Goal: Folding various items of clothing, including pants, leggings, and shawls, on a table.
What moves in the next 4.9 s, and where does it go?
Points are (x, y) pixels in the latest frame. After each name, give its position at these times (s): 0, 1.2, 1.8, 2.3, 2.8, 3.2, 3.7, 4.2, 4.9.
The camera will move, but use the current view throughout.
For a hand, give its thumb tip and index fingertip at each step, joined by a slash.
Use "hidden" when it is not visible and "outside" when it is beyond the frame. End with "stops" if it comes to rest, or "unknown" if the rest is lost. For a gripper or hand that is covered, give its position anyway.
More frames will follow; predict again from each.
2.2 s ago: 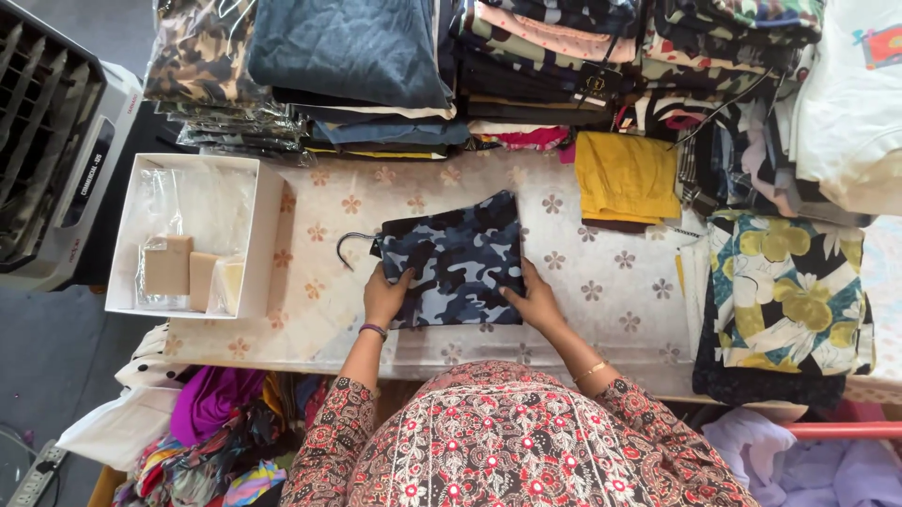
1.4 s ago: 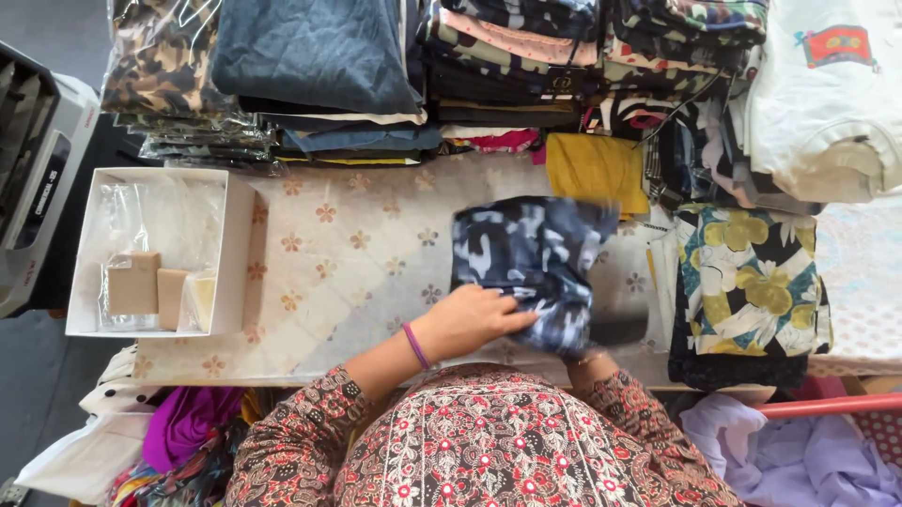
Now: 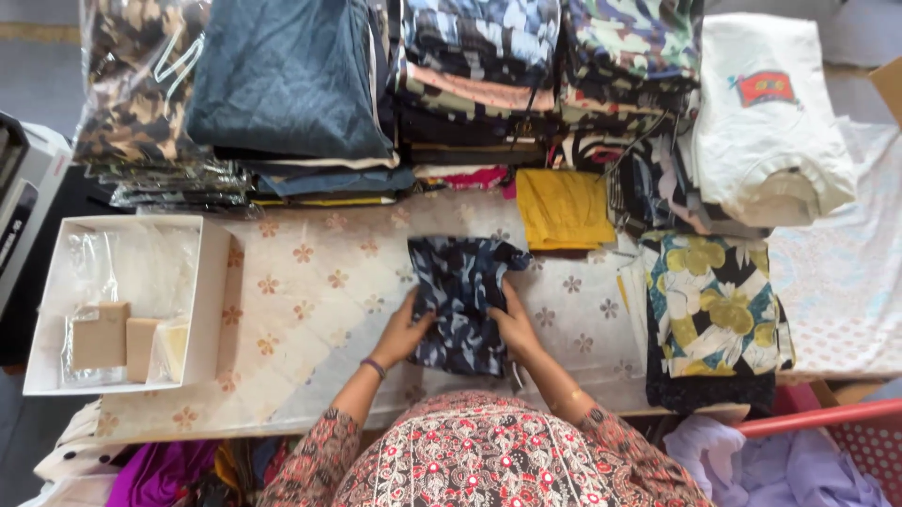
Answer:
blue camouflage pants: (462, 304) outside outside hidden hidden hidden hidden hidden hidden
rust-pink patterned shawl: hidden hidden hidden hidden hidden hidden hidden (294, 425) (413, 367)
left hand: (430, 309)/(414, 281) outside (390, 364)/(373, 334) (379, 397)/(362, 368) (285, 445)/(268, 442) (312, 406)/(303, 400) (270, 410)/(274, 407) (298, 382)/(297, 384) (370, 352)/(366, 342)
right hand: (489, 310)/(502, 277) outside (648, 462)/(558, 486) (587, 450)/(500, 494) (520, 322)/(526, 298) (525, 326)/(531, 300) (530, 324)/(535, 298) (525, 327)/(530, 302) (493, 334)/(497, 315)

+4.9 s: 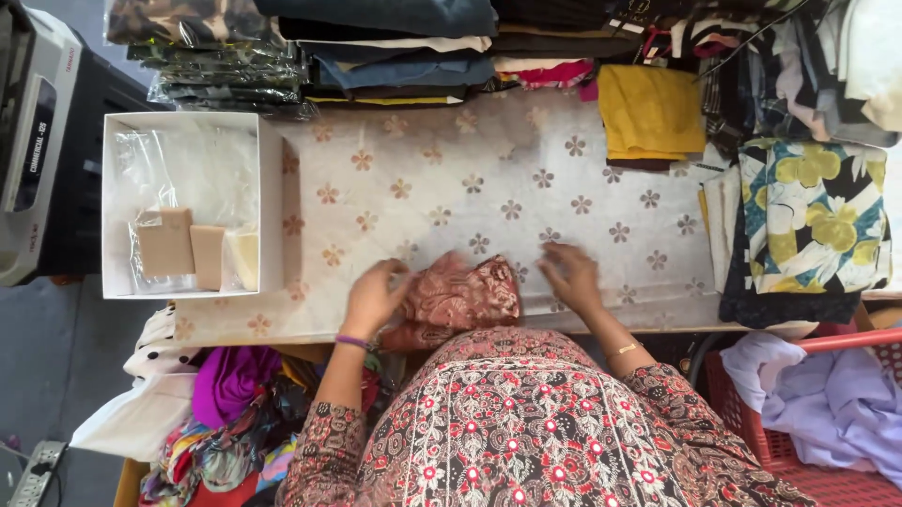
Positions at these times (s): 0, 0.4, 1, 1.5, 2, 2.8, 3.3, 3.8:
rust-pink patterned shawl: (454, 299) (463, 291) (538, 220) (550, 242) (517, 206) (621, 208) (716, 243) (702, 233)
left hand: (410, 283)/(404, 271) (427, 291)/(416, 275) (426, 260)/(429, 256) (221, 229)/(221, 229) (175, 215)/(173, 219) (395, 221)/(399, 218) (451, 278)/(453, 271) (443, 271)/(445, 271)
right hand: (537, 268)/(542, 248) (501, 274)/(497, 267) (654, 204)/(657, 210) (754, 186)/(751, 183) (779, 106)/(794, 86) (545, 222)/(547, 193) (530, 260)/(519, 246) (542, 207)/(538, 201)

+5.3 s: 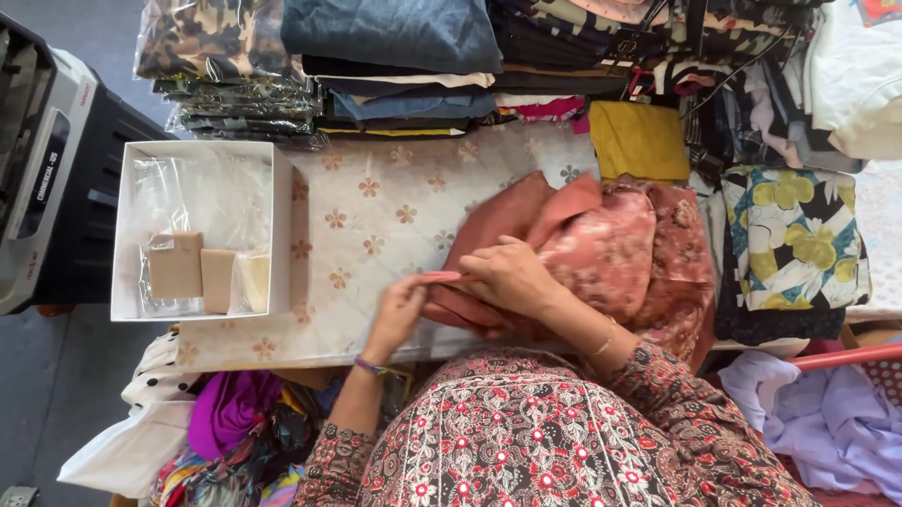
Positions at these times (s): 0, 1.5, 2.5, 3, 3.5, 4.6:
rust-pink patterned shawl: (606, 261) (553, 288) (476, 287) (468, 304) (454, 293) (446, 269)
left hand: (425, 288)/(439, 280) (479, 291)/(460, 266) (74, 355)/(75, 352) (91, 375)/(82, 372) (440, 239)/(449, 230) (315, 202)/(310, 194)
right hand: (472, 287)/(468, 272) (467, 252)/(466, 253) (576, 268)/(572, 256) (643, 231)/(636, 225) (498, 228)/(501, 231) (552, 207)/(544, 204)

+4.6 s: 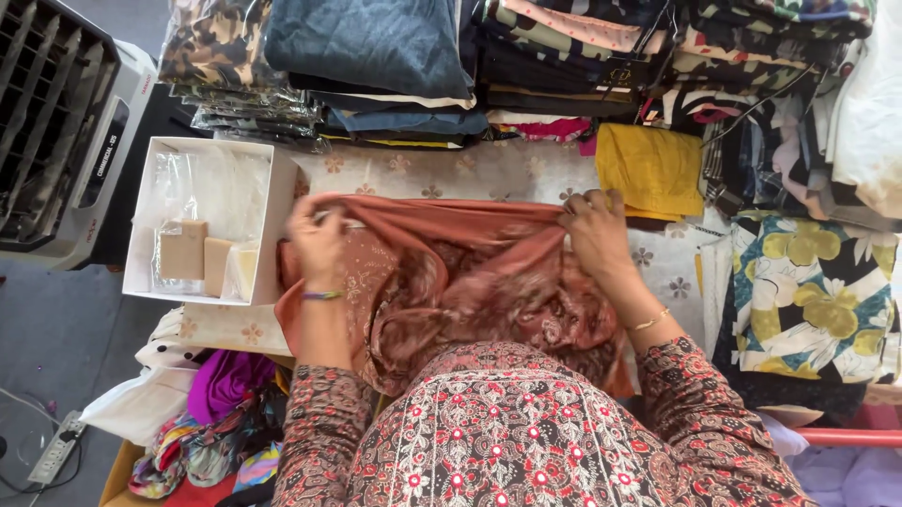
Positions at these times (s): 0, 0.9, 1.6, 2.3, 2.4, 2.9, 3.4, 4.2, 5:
rust-pink patterned shawl: (458, 279) (454, 271) (442, 265) (444, 277) (443, 281) (443, 286) (451, 291) (499, 298) (528, 291)
left hand: (340, 205)/(335, 197) (355, 273)/(353, 272) (421, 269)/(416, 264) (395, 252)/(394, 249) (373, 244)/(371, 244) (358, 253)/(355, 252) (538, 311)/(533, 294) (522, 290)/(542, 267) (494, 261)/(507, 227)
right hand: (571, 226)/(564, 223) (558, 228)/(552, 213) (491, 268)/(488, 258) (480, 313)/(477, 302) (486, 333)/(489, 318) (551, 298)/(558, 286) (551, 319)/(545, 298) (693, 328)/(690, 320) (752, 311)/(761, 317)

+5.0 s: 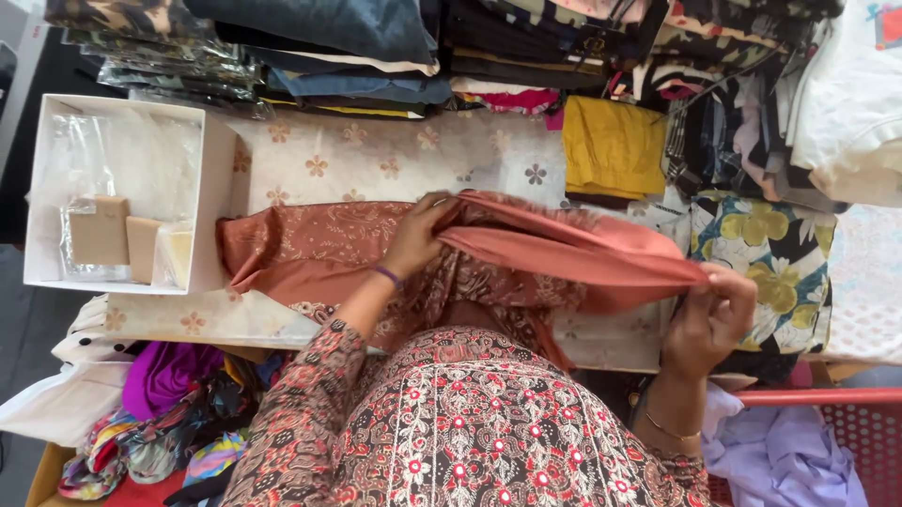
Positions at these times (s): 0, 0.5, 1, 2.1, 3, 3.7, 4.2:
rust-pink patterned shawl: (486, 265) (468, 264) (466, 264) (476, 259) (465, 252) (491, 233) (494, 230)
left hand: (450, 235)/(463, 199) (394, 265)/(419, 245) (402, 293)/(417, 279) (410, 268)/(406, 260) (412, 255)/(415, 253) (486, 212)/(481, 171) (493, 233)/(499, 218)
right hand: (698, 280)/(706, 286) (698, 183)/(695, 194) (698, 174)/(733, 154) (654, 203)/(680, 183) (723, 223)/(743, 232) (716, 233)/(739, 241) (781, 249)/(804, 258)

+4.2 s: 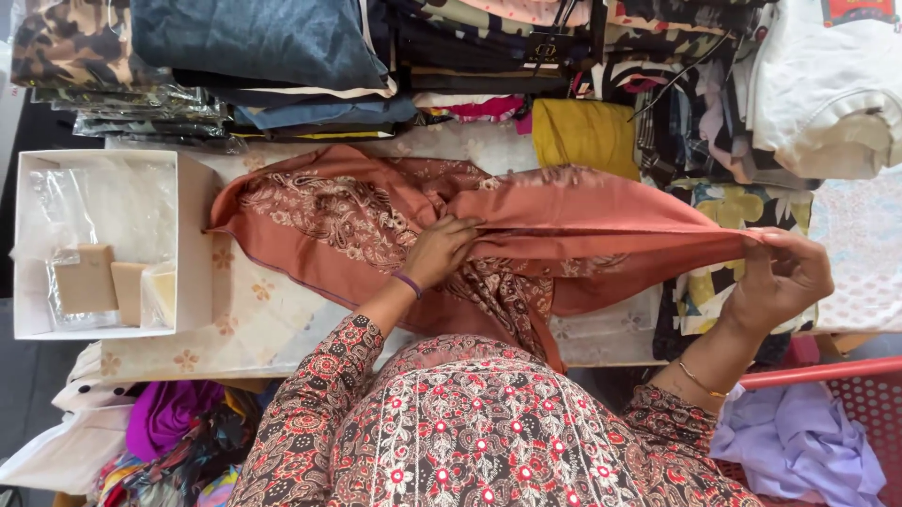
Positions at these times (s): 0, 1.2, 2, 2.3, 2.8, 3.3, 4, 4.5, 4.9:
rust-pink patterned shawl: (472, 242) (457, 246) (462, 253) (459, 252) (443, 236) (449, 228) (532, 224) (442, 248) (433, 298)
left hand: (473, 245)/(477, 229) (411, 263)/(416, 255) (442, 288)/(432, 284) (436, 279)/(438, 277) (490, 274)/(492, 269) (497, 300)/(498, 285) (477, 208)/(467, 170) (330, 293)/(289, 265) (308, 332)/(248, 285)
right hand: (747, 231)/(771, 238) (721, 204)/(737, 208) (751, 217)/(754, 216) (748, 210)/(749, 212) (553, 263)/(563, 218) (518, 299)/(518, 288) (505, 343)/(498, 328) (581, 264)/(582, 263) (626, 213)/(624, 210)

